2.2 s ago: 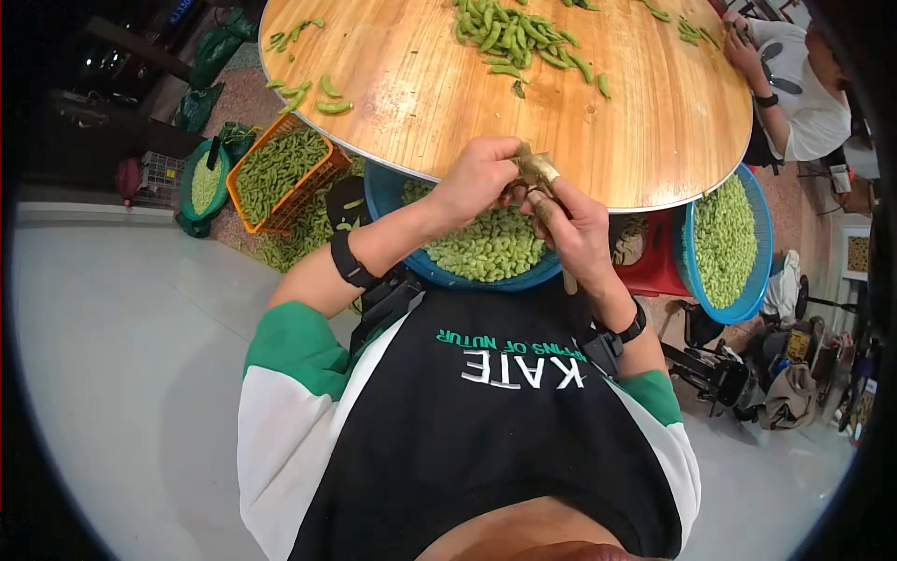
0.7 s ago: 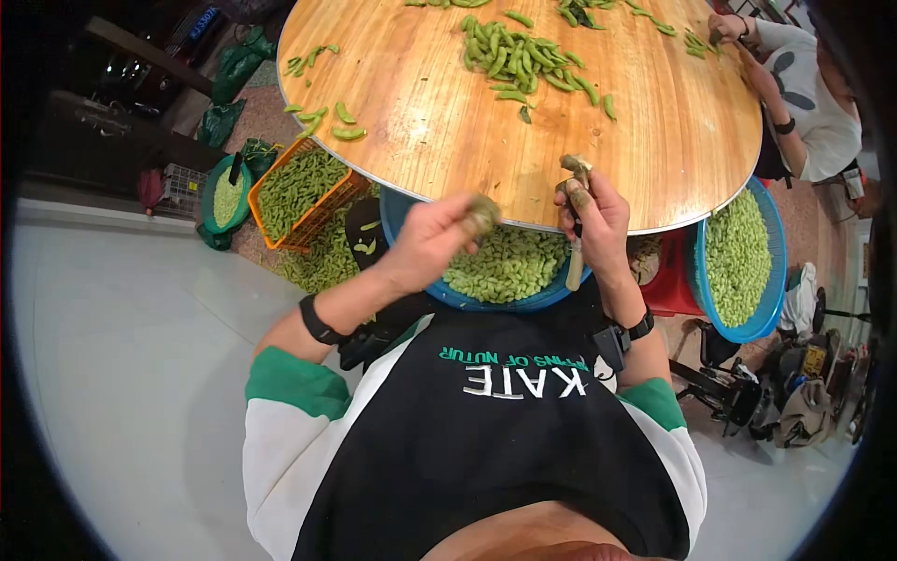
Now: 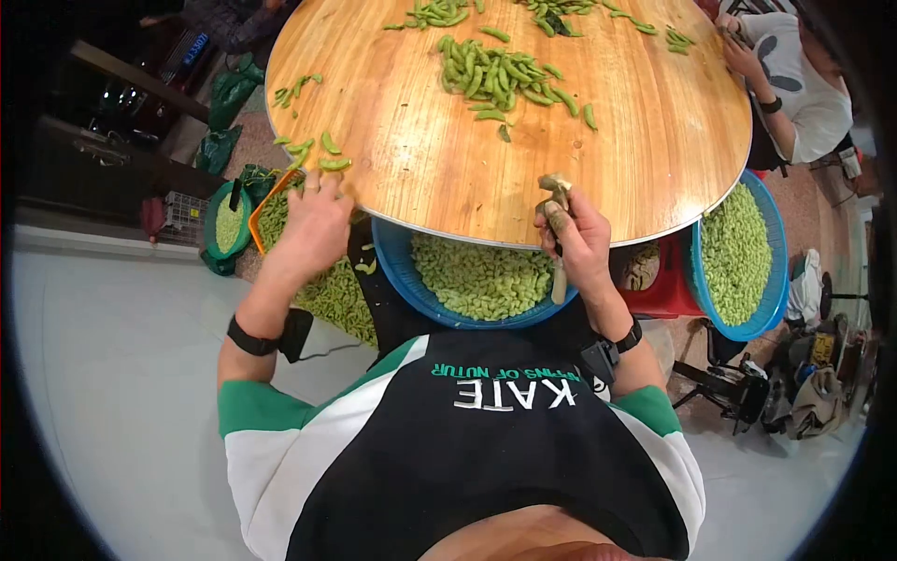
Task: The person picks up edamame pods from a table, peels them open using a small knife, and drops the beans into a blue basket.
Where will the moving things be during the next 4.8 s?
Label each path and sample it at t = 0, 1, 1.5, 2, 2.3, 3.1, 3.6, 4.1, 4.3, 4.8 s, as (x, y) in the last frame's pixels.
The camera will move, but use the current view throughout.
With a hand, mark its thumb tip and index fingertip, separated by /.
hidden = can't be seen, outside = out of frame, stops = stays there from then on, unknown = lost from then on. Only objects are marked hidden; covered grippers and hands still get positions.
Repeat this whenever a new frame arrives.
small knife with cream handle: (558, 258) (549, 261) (537, 273) (535, 274) (541, 281) (541, 289) (549, 249) (537, 248) hidden hidden
green edamame pod: hidden (528, 160) (518, 181) (517, 188) (520, 191) (521, 201) (522, 214) (500, 263) (431, 278) hidden
left hand: (335, 205)/(344, 193) (515, 174)/(511, 157) (509, 198)/(510, 189) (507, 202)/(503, 192) (503, 195)/(502, 192) (499, 199)/(507, 209) (502, 228)/(510, 230) (485, 276)/(484, 271) (403, 279)/(413, 271) (460, 121)/(468, 111)
right hand: (553, 207)/(542, 185) (553, 192)/(532, 176) (538, 206)/(517, 198) (532, 211)/(513, 206) (540, 209)/(523, 210) (544, 220)/(522, 208) (519, 233)/(531, 192) (519, 240)/(524, 228) (510, 276)/(505, 261) (500, 273)/(513, 265)

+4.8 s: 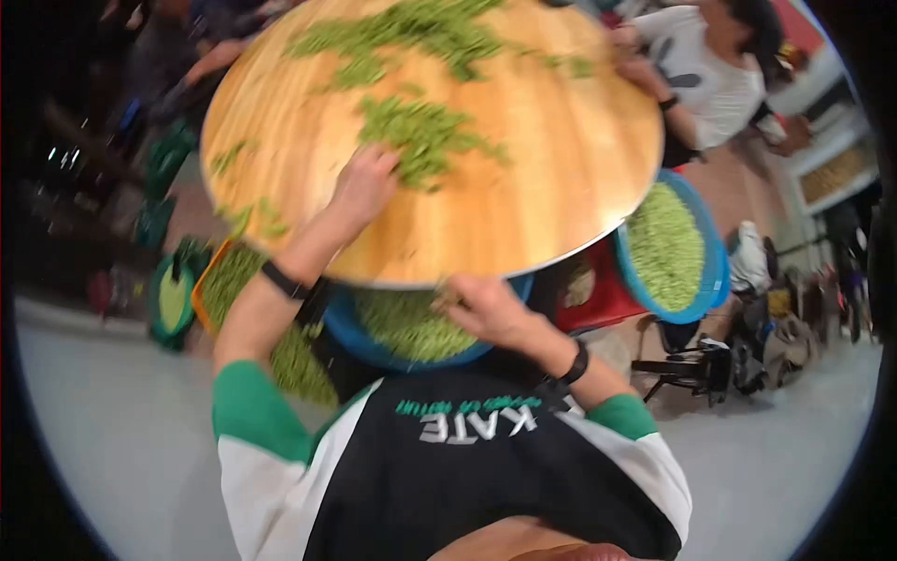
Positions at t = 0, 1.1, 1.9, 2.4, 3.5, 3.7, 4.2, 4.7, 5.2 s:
small knife with cream handle: hidden (480, 309) (477, 320) (470, 279) (481, 289) (472, 290) (469, 299) (477, 305) (480, 316)
green edamame pod: hidden (453, 236) (445, 238) (442, 266) hidden hidden hidden hidden hidden
green edamame pod: hidden hidden hidden hidden (397, 172) (434, 216) (427, 228) (432, 243) (432, 251)
left hand: (387, 175)/(394, 164) (443, 247)/(444, 245) (435, 258)/(431, 258) (437, 284)/(431, 279) (394, 186)/(403, 180) (422, 221)/(432, 219) (417, 230)/(427, 231) (419, 233)/(438, 230) (426, 261)/(423, 250)
right hand: (442, 309)/(453, 299) (469, 257)/(446, 234) (464, 257)/(444, 244) (453, 262)/(455, 241) (467, 238)/(450, 219) (457, 230)/(441, 226) (454, 241)/(437, 241) (459, 247)/(449, 252) (463, 253)/(447, 255)

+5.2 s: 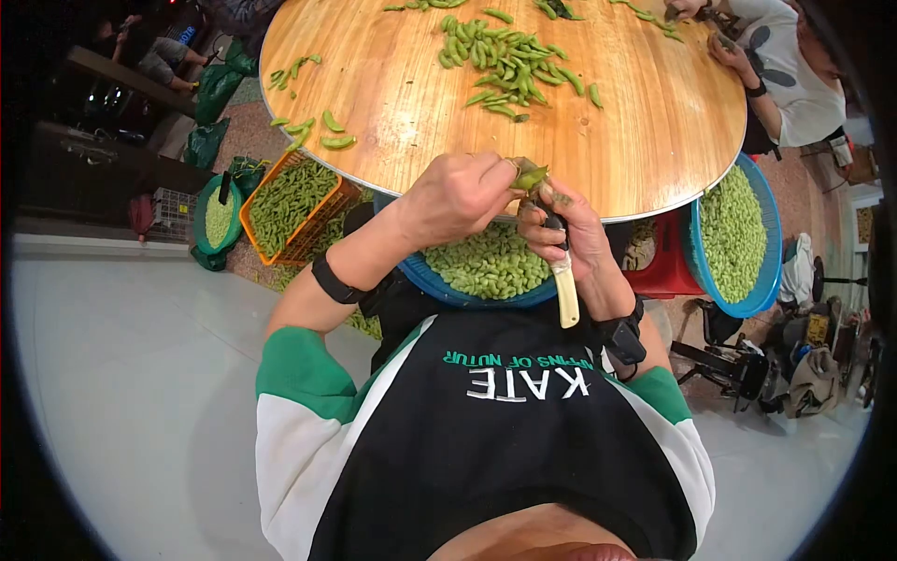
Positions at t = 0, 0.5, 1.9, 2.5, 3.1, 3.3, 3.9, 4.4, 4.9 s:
small knife with cream handle: (561, 259) (550, 257) hidden (564, 232) (557, 242) (562, 243) (560, 264) (555, 259) (551, 225)
green edamame pod: (528, 177) (531, 173) hidden (356, 169) stops
green edamame pod: hidden hidden hidden (502, 95) (529, 156) (528, 164) (522, 180) (520, 188) (524, 202)
left hand: (510, 190)/(509, 177) (512, 164)/(517, 172) (433, 132)/(433, 125) (506, 105)/(510, 102) (521, 158)/(517, 166) (516, 159)/(518, 163) (507, 186)/(500, 181) (508, 190)/(518, 202) (506, 206)/(507, 206)
right hand: (553, 188)/(534, 187) (543, 193)/(524, 171) (519, 206)/(515, 191) (547, 180)/(534, 149) (549, 180)/(527, 159) (550, 183)/(529, 169) (554, 192)/(526, 169) (534, 207)/(521, 181) (528, 212)/(534, 190)

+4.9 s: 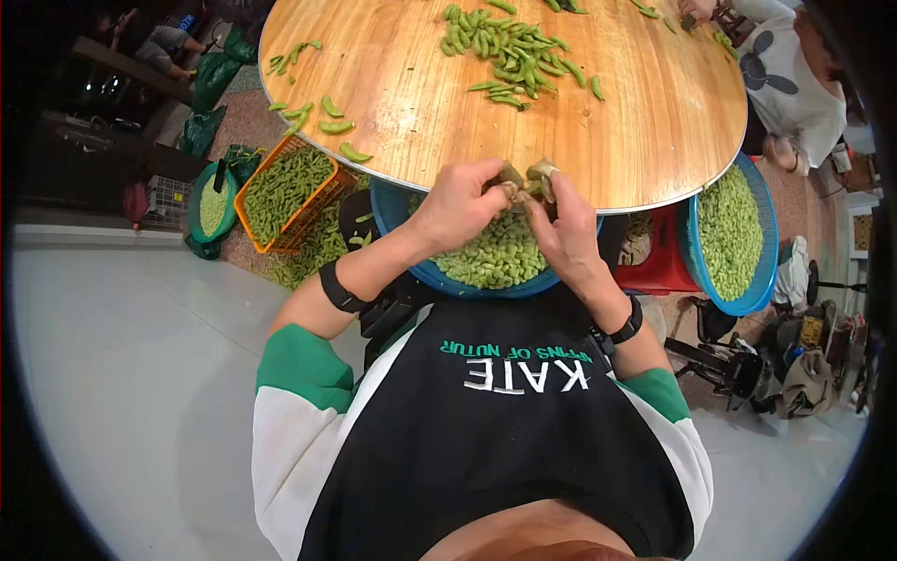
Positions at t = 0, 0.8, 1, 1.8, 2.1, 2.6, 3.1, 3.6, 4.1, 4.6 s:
small knife with cream handle: (551, 213) (555, 242) (555, 242) (553, 212) (547, 235) (561, 243) (557, 222) (565, 234) (556, 234) (551, 214)
green edamame pod: hidden hidden hidden hidden hidden hidden (532, 151) (540, 146) (530, 153) (520, 185)
left hand: (507, 193)/(507, 194) (508, 197)/(510, 204) (519, 201)/(519, 204) (491, 197)/(491, 191) (357, 173)/(360, 161) (480, 86)/(487, 73) (526, 146)/(527, 151) (528, 148)/(529, 153) (517, 152)/(520, 154) (513, 173)/(514, 179)
right hand: (528, 199)/(535, 177) (539, 196)/(528, 183) (535, 194)/(527, 183) (529, 202)/(532, 185) (528, 236)/(520, 214) (543, 192)/(533, 164) (556, 163)/(540, 129) (562, 171)/(540, 153) (547, 176)/(526, 151) (529, 204)/(526, 170)

